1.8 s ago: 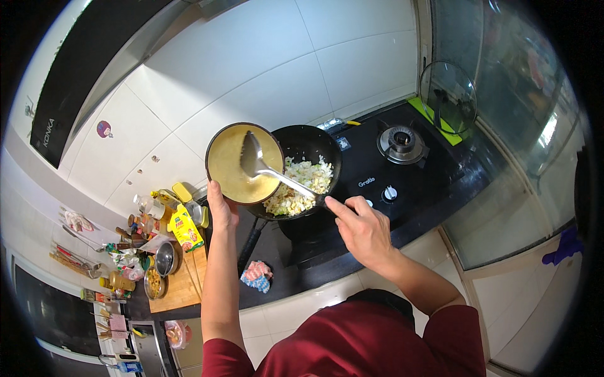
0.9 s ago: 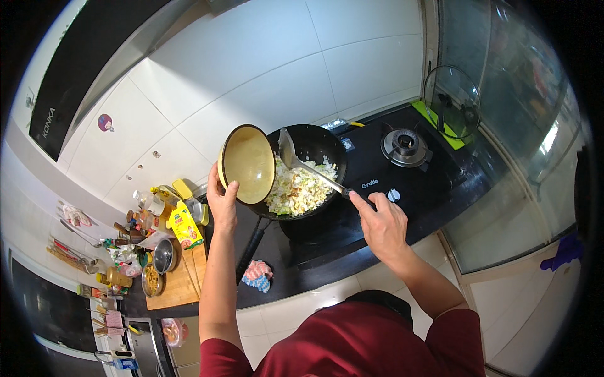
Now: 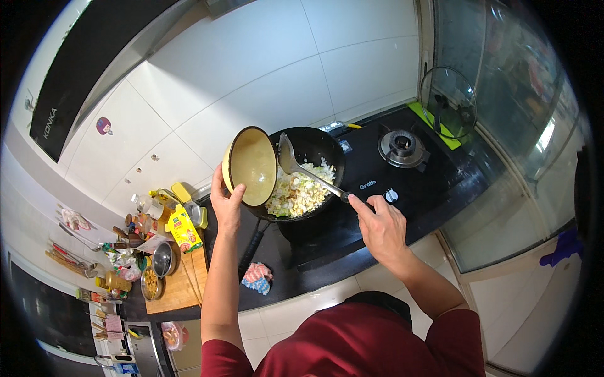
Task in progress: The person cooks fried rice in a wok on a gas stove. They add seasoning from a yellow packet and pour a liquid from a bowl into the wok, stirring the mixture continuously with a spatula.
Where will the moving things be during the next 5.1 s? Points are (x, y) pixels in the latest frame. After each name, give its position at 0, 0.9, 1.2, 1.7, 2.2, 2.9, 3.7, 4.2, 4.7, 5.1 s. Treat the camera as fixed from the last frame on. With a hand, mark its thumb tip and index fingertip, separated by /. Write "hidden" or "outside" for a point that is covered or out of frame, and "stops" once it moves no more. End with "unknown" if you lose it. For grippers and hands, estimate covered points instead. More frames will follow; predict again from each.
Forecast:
yellow bowl with dark rim: (251, 167) (245, 167) (225, 172) (212, 253) (229, 261) (221, 266) stops
metal spatula with black handle: (318, 178) (314, 180) (317, 176) (306, 188) (349, 150) (298, 183) (304, 164) (309, 175) (308, 152) (297, 186)
left hand: (243, 184)/(223, 164) (243, 184)/(218, 167) (212, 187)/(198, 180) (197, 268)/(208, 262) (214, 276)/(226, 271) (230, 262)/(245, 257) stops
right hand: (364, 216)/(352, 198) (359, 218)/(347, 200) (365, 207)/(355, 189) (332, 195)/(331, 195) (371, 148)/(365, 150) (330, 195)/(321, 184) (327, 170)/(322, 161) (344, 178)/(337, 172) (326, 145)/(323, 150) (337, 186)/(322, 179)

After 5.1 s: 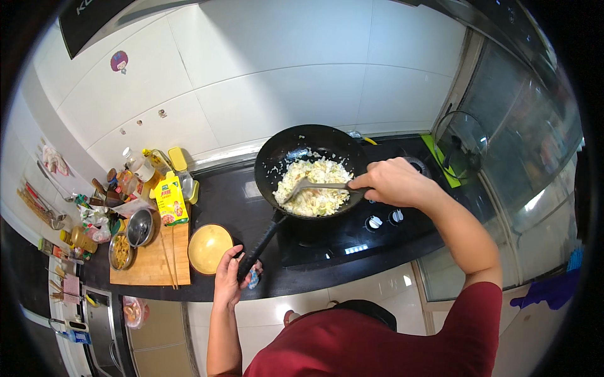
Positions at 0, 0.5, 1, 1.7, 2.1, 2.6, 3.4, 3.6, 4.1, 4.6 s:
metal spatula with black handle: (331, 186) (352, 191) (318, 191) (341, 171) (335, 179) (335, 191) (341, 175) (347, 153) (342, 169) (350, 181)
left hand: (234, 254)/(242, 248) (232, 253)/(242, 248) (236, 254)/(242, 249) (234, 257)/(240, 249) (236, 256)/(241, 246) (238, 254)/(242, 246) (228, 255)/(238, 247) (229, 255)/(238, 247) (229, 257)/(234, 248) (238, 257)/(227, 238)
right hand: (372, 196)/(357, 186) (380, 199)/(374, 193) (344, 201)/(338, 200) (367, 171)/(359, 173) (360, 191)/(353, 183) (359, 209)/(353, 199) (372, 185)/(363, 176) (365, 164)/(362, 157) (359, 178)/(351, 170) (378, 200)/(370, 187)

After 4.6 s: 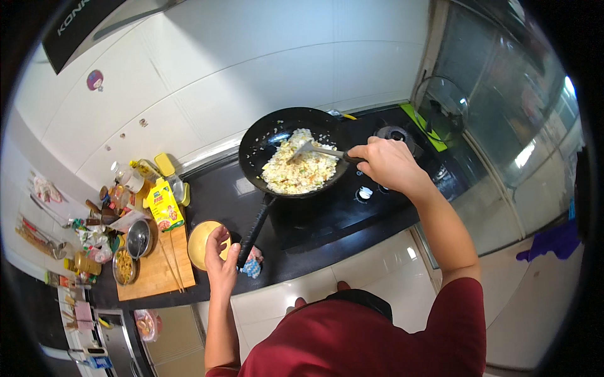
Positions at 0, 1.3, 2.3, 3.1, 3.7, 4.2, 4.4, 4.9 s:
metal spatula with black handle: (333, 153) (339, 173) stops
left hand: (236, 244)/(222, 228) (316, 268)/(299, 255) (216, 343)/(212, 334) (319, 287)/(312, 275) (353, 278)/(343, 266) (356, 274)/(348, 262) stops
right hand: (364, 167)/(354, 155) (363, 188)/(371, 182) (271, 274)/(273, 267) (402, 6)/outside (447, 57)/(452, 40) (449, 20)/(454, 6) (442, 15)/(444, 3) (456, 82)/(465, 64)

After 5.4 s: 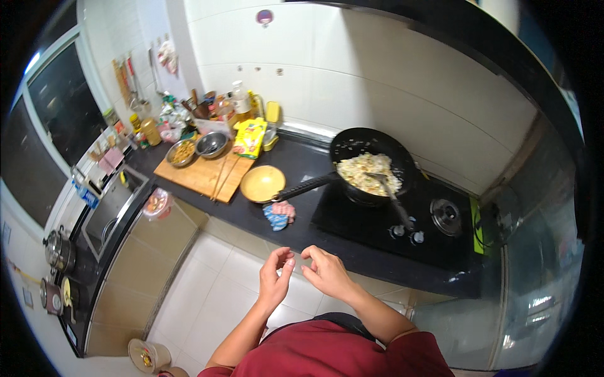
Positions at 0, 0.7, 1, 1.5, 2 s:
yellow bowl with dark rim: (263, 184) (263, 184) (268, 185) (194, 170) (176, 154)
left hand: (292, 260)/(288, 250) (193, 256)/(194, 252) (193, 232)/(194, 229) (181, 191)/(190, 190) (165, 174)/(177, 171)
right hand: (304, 268)/(306, 257) (271, 207)/(272, 211) (277, 205)/(277, 204) (218, 191)/(216, 194) (206, 163)/(207, 167)

